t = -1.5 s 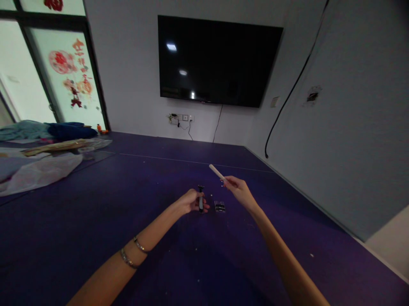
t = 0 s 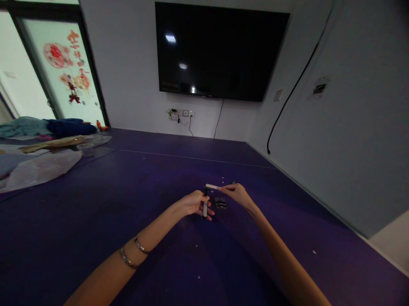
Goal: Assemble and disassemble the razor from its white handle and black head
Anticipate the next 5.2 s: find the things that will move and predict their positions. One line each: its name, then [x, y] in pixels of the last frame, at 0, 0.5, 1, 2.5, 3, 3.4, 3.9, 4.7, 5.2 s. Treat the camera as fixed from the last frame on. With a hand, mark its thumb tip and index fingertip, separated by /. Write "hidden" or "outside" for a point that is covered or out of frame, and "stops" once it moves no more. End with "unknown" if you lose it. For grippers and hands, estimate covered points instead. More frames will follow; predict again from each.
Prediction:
razor handle, grey and black: [205, 207] [206, 208] [203, 190] [204, 195] [204, 193] [203, 193] [203, 194] [204, 197] [207, 201]
long white stick-like brush: [219, 189] [223, 188] [231, 176] [214, 222] stops
left hand: [210, 199]/[210, 199] [212, 199]/[211, 199] [209, 185]/[209, 184] [211, 189]/[212, 188] [211, 187]/[211, 186] [209, 186]/[209, 186] [210, 188]/[210, 187] [211, 191]/[211, 190] [217, 199]/[212, 195]
right hand: [221, 189]/[219, 191] [225, 188]/[224, 190] [232, 179]/[229, 181] [213, 211]/[214, 212] [235, 186]/[236, 188] [227, 197]/[224, 198] [224, 203]/[221, 202] [223, 197]/[222, 198] [223, 191]/[219, 189]

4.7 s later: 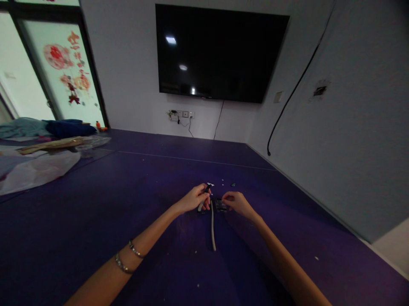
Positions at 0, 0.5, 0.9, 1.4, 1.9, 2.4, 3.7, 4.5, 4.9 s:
razor handle, grey and black: [203, 201] [207, 204] [211, 206] [211, 206] [210, 206] [210, 208] [207, 201] [206, 195] [206, 208]
black razor head cartridge: [219, 201] [216, 193] [216, 187] [214, 188] [214, 188] [213, 188] [214, 182] [211, 174] [204, 194]
left hand: [211, 194]/[210, 194] [217, 203]/[212, 199] [222, 208]/[216, 204] [221, 207]/[215, 205] [221, 206]/[215, 206] [220, 205]/[214, 208] [217, 195]/[208, 195] [210, 182]/[214, 186] [185, 177]/[185, 181]
right hand: [223, 201]/[222, 202] [223, 195]/[219, 193] [223, 188]/[220, 183] [221, 191]/[217, 183] [220, 192]/[218, 187] [220, 191]/[219, 189] [221, 188]/[219, 182] [202, 200]/[205, 206] [206, 211]/[213, 219]

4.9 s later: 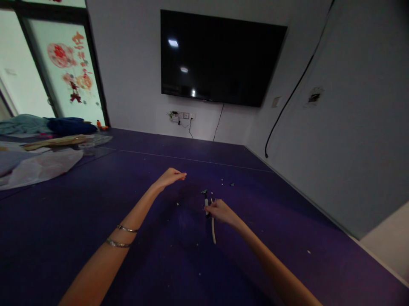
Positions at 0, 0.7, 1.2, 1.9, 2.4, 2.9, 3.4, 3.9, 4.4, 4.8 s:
razor handle, grey and black: [206, 205] [203, 215] stops
black razor head cartridge: [204, 192] [201, 200] [201, 200] [201, 200] [201, 200] [201, 200] [201, 200] hidden hidden hidden
black razor head with green strip: [232, 184] [232, 184] [232, 184] [233, 184] [233, 182] [220, 187] [219, 193] [218, 194] [216, 195] [220, 201]
left hand: [187, 175]/[186, 178] [187, 176]/[186, 180] [183, 179]/[183, 183] [181, 181]/[182, 185] [182, 181]/[182, 185] [185, 183]/[185, 186] [198, 187]/[198, 189] [216, 198]/[214, 202] [215, 199]/[213, 202] [215, 206]/[215, 208]
right hand: [206, 208]/[213, 215] [202, 218]/[206, 226] [230, 192]/[229, 194] [231, 186]/[233, 181] [231, 184]/[233, 178] [221, 193]/[221, 180] [219, 199]/[217, 185] [219, 200]/[216, 188] [224, 195]/[219, 188] [221, 198]/[216, 197]

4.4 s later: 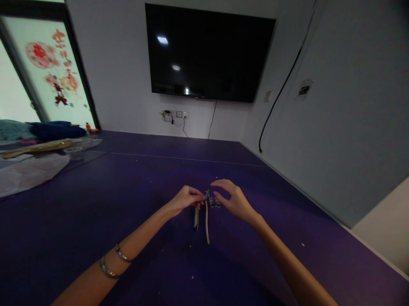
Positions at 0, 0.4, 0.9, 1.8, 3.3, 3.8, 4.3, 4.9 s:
black razor head with green strip: [207, 195] [210, 201] [211, 203] [212, 206] [216, 199] [214, 200] [215, 202] hidden
left hand: [207, 198]/[206, 201] [208, 205]/[208, 207] [209, 206]/[209, 209] [212, 208]/[212, 209] [216, 209]/[214, 201] [213, 207]/[213, 201] [212, 207]/[214, 205] [215, 196]/[214, 191]
right hand: [216, 193]/[210, 186] [214, 197]/[209, 196] [214, 200]/[212, 199] [213, 202]/[212, 203] [221, 197]/[218, 196] [219, 199]/[215, 197] [220, 200]/[216, 201] [225, 195]/[222, 195]

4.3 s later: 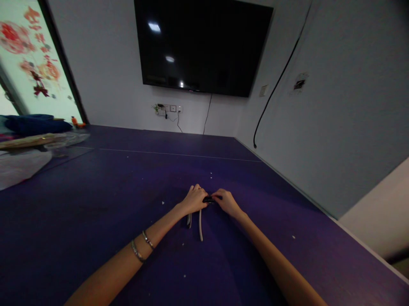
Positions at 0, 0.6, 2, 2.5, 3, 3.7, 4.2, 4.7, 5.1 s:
razor handle, grey and black: [189, 218] [189, 218] [189, 202] [202, 201] [253, 206] [257, 211] stops
long white stick-like brush: [200, 220] [200, 220] [200, 220] [200, 220] [201, 214] [201, 213] [224, 205] [259, 203] [265, 210]
black razor head cartridge: hidden hidden [190, 187] [203, 183] [244, 189] [247, 196] stops
left hand: [206, 203]/[208, 201] [209, 193]/[208, 188] [192, 209]/[185, 216] [205, 210]/[200, 213] [206, 219]/[197, 222] [202, 217]/[198, 219] [223, 211]/[218, 212] [217, 205]/[213, 203] [206, 203]/[203, 189]
right hand: [214, 196]/[210, 197] [219, 191]/[216, 191] [219, 190]/[218, 190] [201, 200]/[204, 196] [250, 201]/[248, 198] [255, 205]/[254, 206] [225, 200]/[224, 197] [257, 199]/[252, 198] [264, 208]/[262, 209]

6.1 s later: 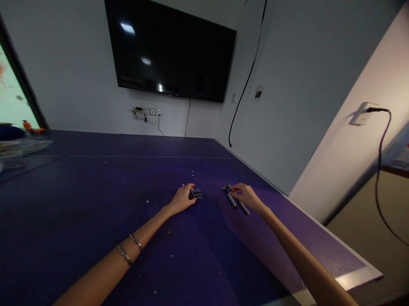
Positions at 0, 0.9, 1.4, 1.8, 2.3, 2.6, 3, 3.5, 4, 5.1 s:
clear razor cartridge tray: [197, 195] [246, 190] [245, 195] stops
left hand: [195, 199]/[195, 187] [192, 200]/[192, 193] [192, 202]/[191, 197] [192, 202]/[191, 197] [171, 193]/[171, 189] [144, 196]/[143, 191] [141, 200]/[139, 193] stops
right hand: [231, 193]/[229, 191] [247, 196]/[241, 186] [247, 202]/[240, 192] [247, 194]/[241, 185] [215, 188]/[210, 187] [201, 198]/[196, 195] [200, 202]/[197, 197] stops

